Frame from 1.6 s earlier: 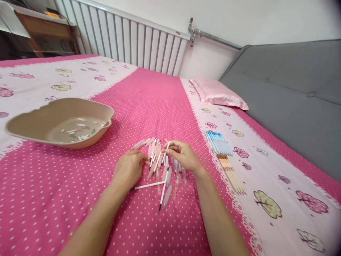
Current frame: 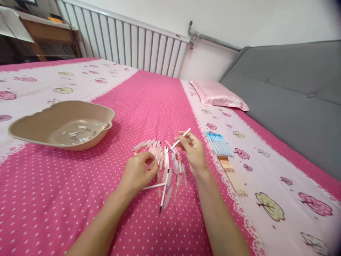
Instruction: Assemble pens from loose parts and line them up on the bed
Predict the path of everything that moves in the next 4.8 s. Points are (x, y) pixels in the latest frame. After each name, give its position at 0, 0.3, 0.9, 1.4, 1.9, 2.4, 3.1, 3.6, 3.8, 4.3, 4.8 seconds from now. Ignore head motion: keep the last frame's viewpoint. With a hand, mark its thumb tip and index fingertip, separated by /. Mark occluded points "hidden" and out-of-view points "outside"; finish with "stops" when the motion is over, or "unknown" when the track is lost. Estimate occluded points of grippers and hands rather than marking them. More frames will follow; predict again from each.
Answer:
white pen refill: (180, 139) (178, 139) (174, 140) (172, 142) (159, 149) (153, 145) stops
translucent pen grip section: hidden hidden (159, 160) (160, 161) (157, 159) (152, 154) stops
pink patterned pen barrel: hidden hidden hidden hidden hidden hidden hidden hidden (177, 157) (176, 150) (183, 144)
left hand: (155, 163)/(154, 166) (158, 164)/(157, 166) (158, 164)/(158, 166) (160, 164)/(161, 166) (160, 160)/(160, 158) (155, 157)/(156, 154) stops
right hand: (179, 136)/(179, 133) (180, 135)/(184, 125) (175, 138)/(182, 122) (172, 140)/(178, 123) (164, 148)/(158, 135) (179, 140)/(179, 131) (179, 153)/(175, 151) (179, 155)/(180, 158) (175, 162)/(180, 161) (173, 154)/(172, 141) (176, 144)/(174, 139)

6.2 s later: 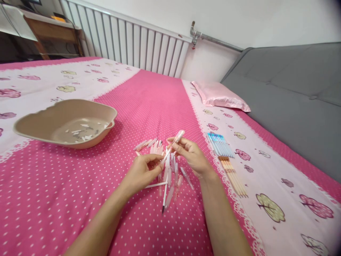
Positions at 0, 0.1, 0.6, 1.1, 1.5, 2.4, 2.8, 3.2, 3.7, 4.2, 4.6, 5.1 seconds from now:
pink patterned pen barrel: (176, 140) (175, 140) (173, 142) (171, 142) (172, 142) (172, 141) (172, 141) (170, 140) (168, 141) stops
right hand: (172, 145)/(168, 140) (171, 146)/(167, 141) (169, 149)/(164, 144) (168, 149)/(164, 143) (167, 151)/(163, 143) (168, 152)/(164, 145) (166, 154)/(169, 150) (166, 152)/(165, 141) (164, 155)/(162, 142) (168, 151)/(164, 137) (164, 155)/(164, 141) (166, 153)/(161, 140)

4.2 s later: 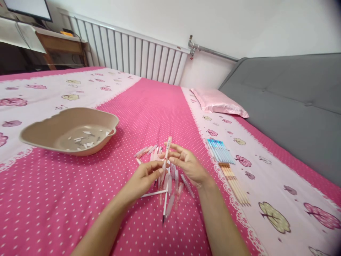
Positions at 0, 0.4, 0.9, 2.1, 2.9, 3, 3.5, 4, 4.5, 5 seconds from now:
pink patterned pen barrel: (168, 147) (169, 149) (168, 148) (168, 150) (169, 151) (169, 151) (169, 149) (169, 149) (169, 149) (161, 148)
left hand: (168, 171)/(172, 169) (169, 172)/(172, 171) (168, 171)/(171, 173) (169, 172)/(170, 173) (169, 172)/(171, 172) (169, 172)/(170, 172) (168, 172)/(174, 169) (169, 172)/(171, 173) (170, 174)/(170, 172) (169, 170)/(162, 170)
right hand: (169, 158)/(165, 144) (165, 162)/(164, 148) (167, 161)/(162, 147) (165, 165)/(163, 148) (165, 164)/(163, 147) (164, 165)/(163, 148) (167, 163)/(161, 147) (167, 164)/(163, 149) (166, 165)/(163, 152) (163, 164)/(161, 148)

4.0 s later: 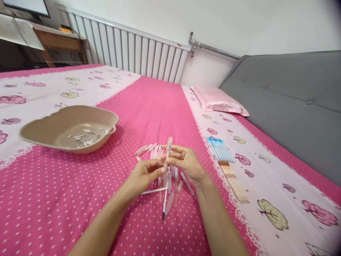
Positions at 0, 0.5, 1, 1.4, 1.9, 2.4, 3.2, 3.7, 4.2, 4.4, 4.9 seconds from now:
translucent pen grip section: (166, 165) (166, 165) (161, 163) (153, 158) (156, 156) hidden hidden hidden hidden hidden hidden
pink patterned pen barrel: (169, 147) (169, 147) (161, 146) (144, 144) (144, 141) (198, 136) (202, 146) (203, 144) stops
left hand: (169, 170)/(171, 171) (169, 171)/(169, 170) (169, 167)/(162, 167) (161, 159)/(152, 162) (164, 161)/(154, 159) (164, 160)/(157, 160) (163, 162)/(158, 163) stops
right hand: (166, 162)/(163, 147) (165, 162)/(163, 150) (163, 162)/(161, 146) (157, 171)/(160, 157) (157, 165)/(158, 157) (201, 148)/(200, 145) (206, 157)/(211, 158) (210, 155)/(210, 156) stops

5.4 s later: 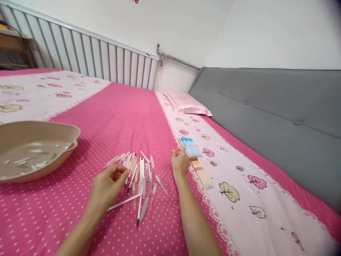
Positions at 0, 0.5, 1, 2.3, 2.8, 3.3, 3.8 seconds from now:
left hand: (130, 170)/(126, 172) (98, 211)/(99, 200) unknown
right hand: (176, 152)/(178, 151) (177, 193)/(181, 179) outside/(227, 232) unknown

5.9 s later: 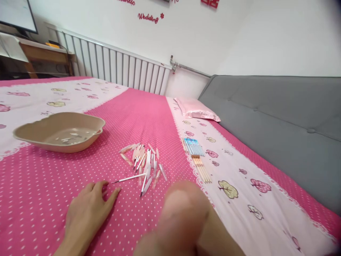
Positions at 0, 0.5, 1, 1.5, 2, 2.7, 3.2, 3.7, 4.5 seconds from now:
pink patterned pen barrel: (127, 159) (127, 159) (127, 159) (127, 159) (127, 159) (127, 159) (127, 163) (123, 168) (123, 168)

